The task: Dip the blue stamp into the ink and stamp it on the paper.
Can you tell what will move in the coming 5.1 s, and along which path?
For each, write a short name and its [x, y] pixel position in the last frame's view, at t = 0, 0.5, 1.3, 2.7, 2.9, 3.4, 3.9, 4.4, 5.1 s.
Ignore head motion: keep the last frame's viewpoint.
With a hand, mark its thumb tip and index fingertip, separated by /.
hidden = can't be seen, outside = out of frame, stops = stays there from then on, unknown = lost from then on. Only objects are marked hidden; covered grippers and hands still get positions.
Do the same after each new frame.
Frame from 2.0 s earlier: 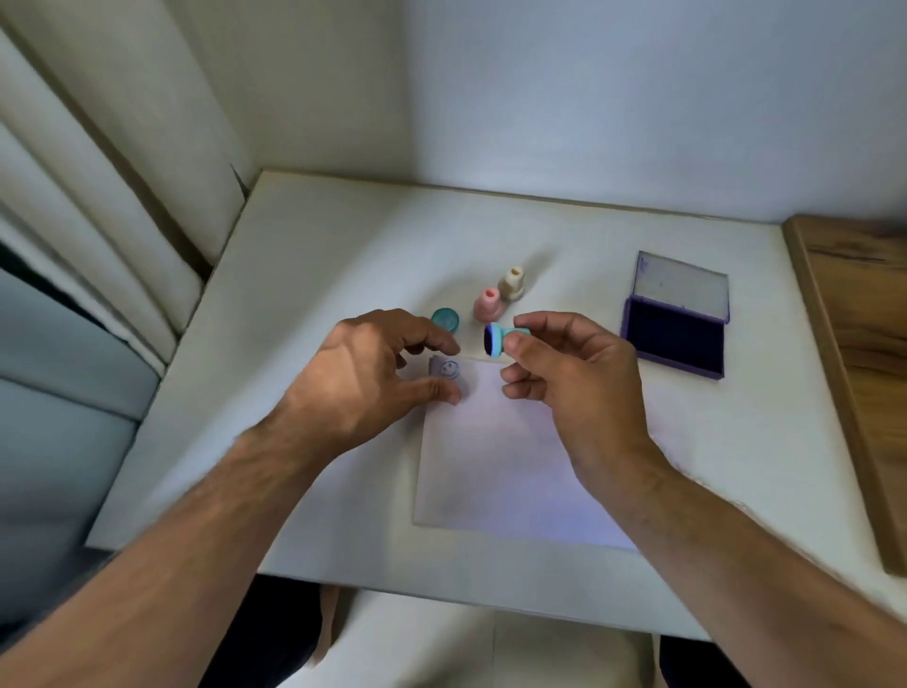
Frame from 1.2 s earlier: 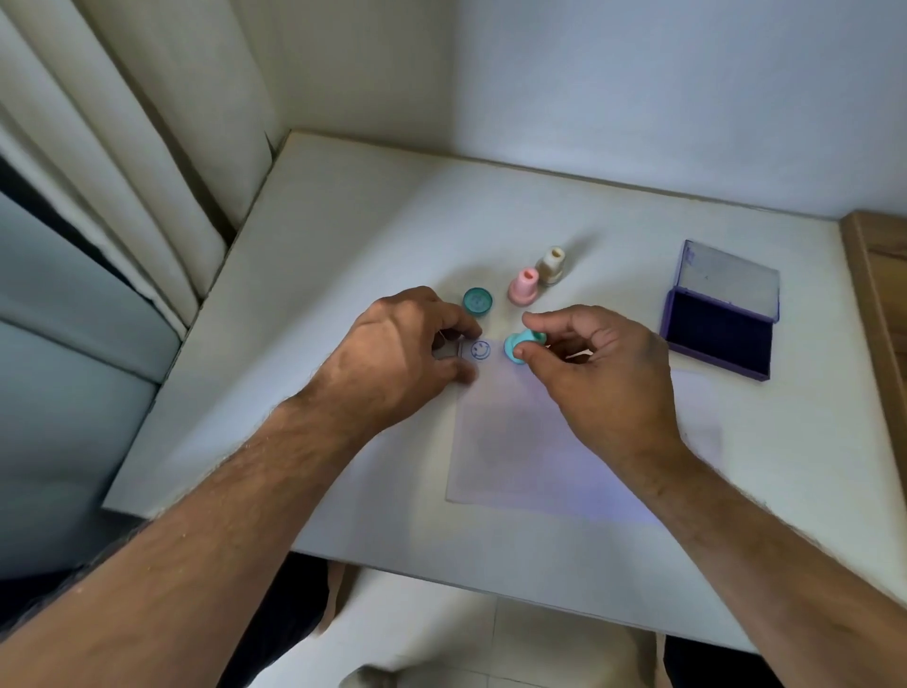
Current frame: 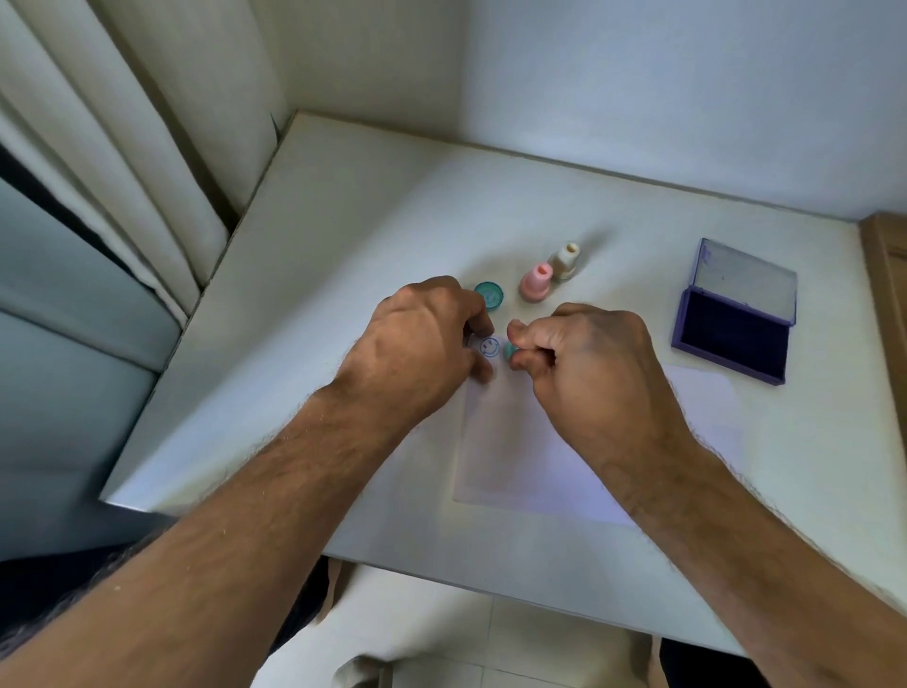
turquoise blue stamp: [512, 349] [512, 351] [515, 351] [604, 273] [603, 267] [595, 262] [602, 263] [595, 270] [589, 279]
turquoise stamp cap: [488, 295] [488, 295] [488, 295] [482, 271] [497, 241] [543, 274] [560, 263] [556, 267] [554, 278]
left hand: [490, 359]/[487, 326] [487, 354]/[488, 325] [496, 368]/[490, 327] [478, 279]/[489, 250] [505, 252]/[511, 210] [554, 297]/[576, 250] [545, 273]/[572, 246] [541, 270]/[565, 250] [546, 285]/[562, 261]
right hand: [524, 355]/[504, 340] [524, 352]/[507, 339] [524, 344]/[516, 329] [596, 288]/[609, 260] [592, 290]/[611, 261] [592, 281]/[604, 253] [593, 283]/[606, 249] stops

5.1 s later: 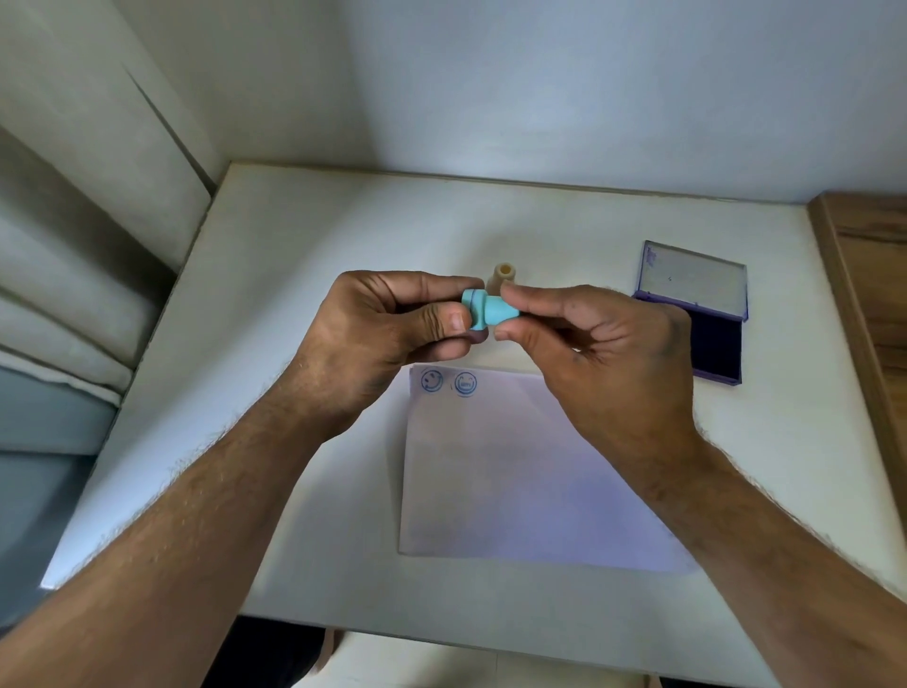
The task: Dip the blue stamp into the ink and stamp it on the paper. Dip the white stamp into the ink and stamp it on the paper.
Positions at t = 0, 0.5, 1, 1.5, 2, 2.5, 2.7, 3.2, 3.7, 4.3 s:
turquoise blue stamp: [495, 309] [492, 323] [518, 279] [558, 293] stops
turquoise stamp cap: [471, 308] [472, 321] [496, 278] [551, 304] hidden hidden hidden hidden hidden hidden
white stamp: [503, 277] [503, 277] [503, 277] [503, 277] [503, 277] [524, 270] [501, 264] [500, 282] [523, 276] [622, 297]
white stamp cap with red and yellow sticker: [497, 293] [497, 293] [497, 293] [497, 293] [503, 288] [511, 282] [481, 271] [476, 284] [487, 273] [576, 299]
left hand: [465, 315]/[480, 288] [466, 338]/[479, 300] [444, 284]/[449, 207] [429, 297]/[459, 251] [425, 295]/[457, 255] [439, 290]/[456, 242] [484, 300]/[462, 230] [486, 298]/[478, 242] [498, 299]/[493, 242] [577, 330]/[590, 271]
right hand: [507, 314]/[518, 274] [507, 309]/[484, 325] [532, 271]/[526, 272] [554, 281]/[554, 259] [536, 310]/[496, 247] [526, 272]/[513, 235] [519, 252]/[503, 232] [510, 272]/[491, 272] [527, 285]/[512, 255] [626, 319]/[617, 277]

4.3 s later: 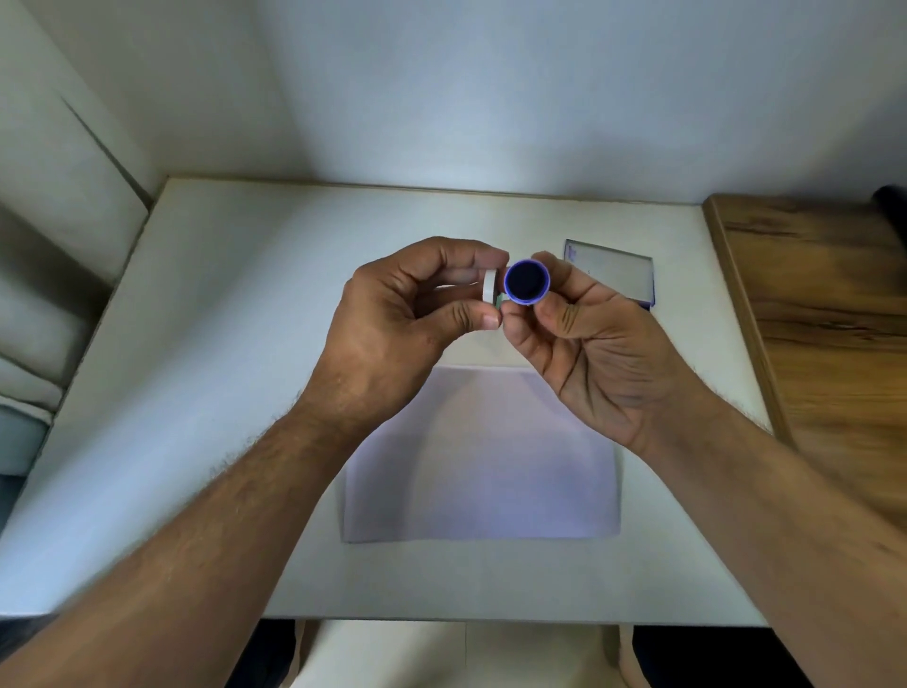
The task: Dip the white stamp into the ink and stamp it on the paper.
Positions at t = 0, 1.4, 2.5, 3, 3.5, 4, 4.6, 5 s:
white stamp: [527, 282] [591, 315] [588, 314] [586, 315] [514, 320] [445, 369] [441, 359] [433, 362]
white stamp cap with red and yellow sticker: [490, 287] [508, 332] [496, 333] [486, 326] [397, 317] [380, 383] stops
left hand: [494, 314]/[499, 262] [518, 350]/[516, 302] [506, 350]/[507, 305] [495, 344]/[493, 305] [415, 331]/[412, 292] [391, 398]/[396, 359] [389, 399]/[402, 366] [387, 399]/[399, 366]
right hand: [532, 301]/[523, 265] [592, 297]/[596, 284] [593, 302]/[597, 284] [581, 301]/[590, 290] [527, 317]/[531, 301] [464, 360]/[452, 345] [441, 351]/[444, 332] [423, 357]/[424, 329]

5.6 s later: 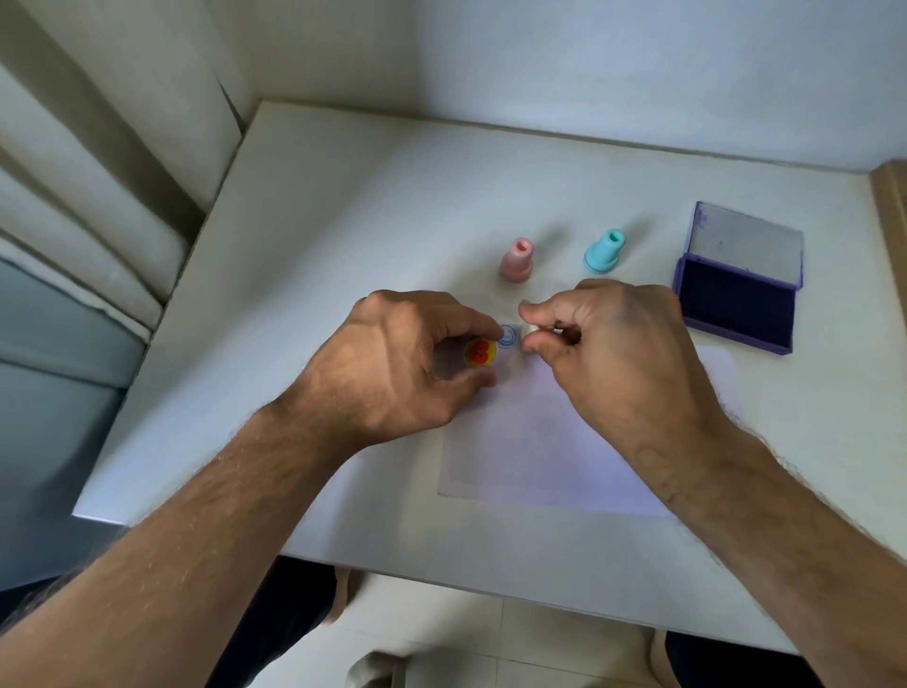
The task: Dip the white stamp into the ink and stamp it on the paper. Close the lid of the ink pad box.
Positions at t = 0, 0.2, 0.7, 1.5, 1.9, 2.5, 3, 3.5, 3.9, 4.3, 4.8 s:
white stamp: [534, 332] [533, 332] [532, 334] [566, 243] [557, 242] [554, 246] [551, 254] [545, 240] [607, 170] [567, 259] [556, 259]
white stamp cap with red and yellow sticker: [479, 352] [478, 355] [476, 356] [508, 243] [529, 233] [532, 235] [524, 250] [532, 227] [591, 171] [562, 265] hidden
left hand: [488, 365]/[504, 329] [486, 366]/[505, 333] [483, 368]/[504, 338] [520, 279]/[515, 225] [537, 256]/[529, 216] [534, 257]/[537, 226] [521, 262]/[533, 232] [537, 253]/[544, 194] [515, 186]/[521, 135] [516, 205]/[540, 174] [526, 220]/[554, 199]
right hand: [533, 331]/[523, 302] [543, 333]/[526, 317] [546, 337]/[518, 319] [592, 225]/[583, 230] [580, 237]/[572, 220] [568, 249]/[568, 217] [564, 257]/[578, 211] [565, 233]/[564, 226] [626, 161]/[647, 128] [585, 236]/[561, 213] [580, 254]/[567, 226]

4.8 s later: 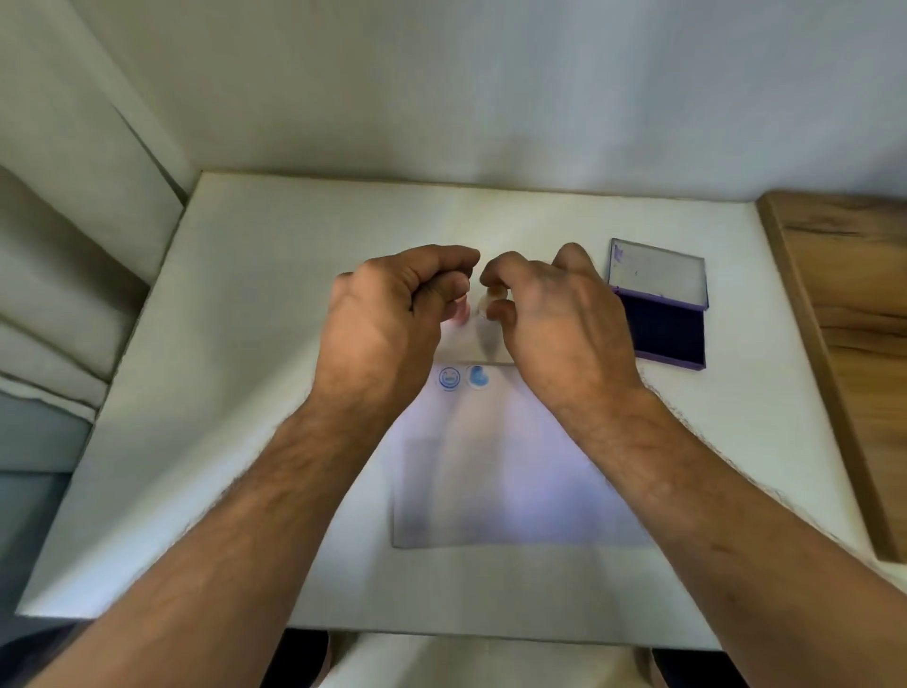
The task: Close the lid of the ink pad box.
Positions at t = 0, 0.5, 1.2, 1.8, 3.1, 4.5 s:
purple ink pad box with hinged lid: [658, 302] [658, 302] [717, 314] [696, 307] [699, 312] [707, 331]
left hand: [448, 275]/[471, 255] [511, 298]/[540, 274] [651, 253]/[663, 229] [638, 274]/[644, 238] [641, 255]/[642, 250] [642, 341]/[665, 300]
right hand: [507, 297]/[492, 273] [614, 286]/[615, 254] [659, 358]/[700, 282] [646, 354]/[679, 276] [647, 369]/[708, 265] [675, 336]/[673, 308]

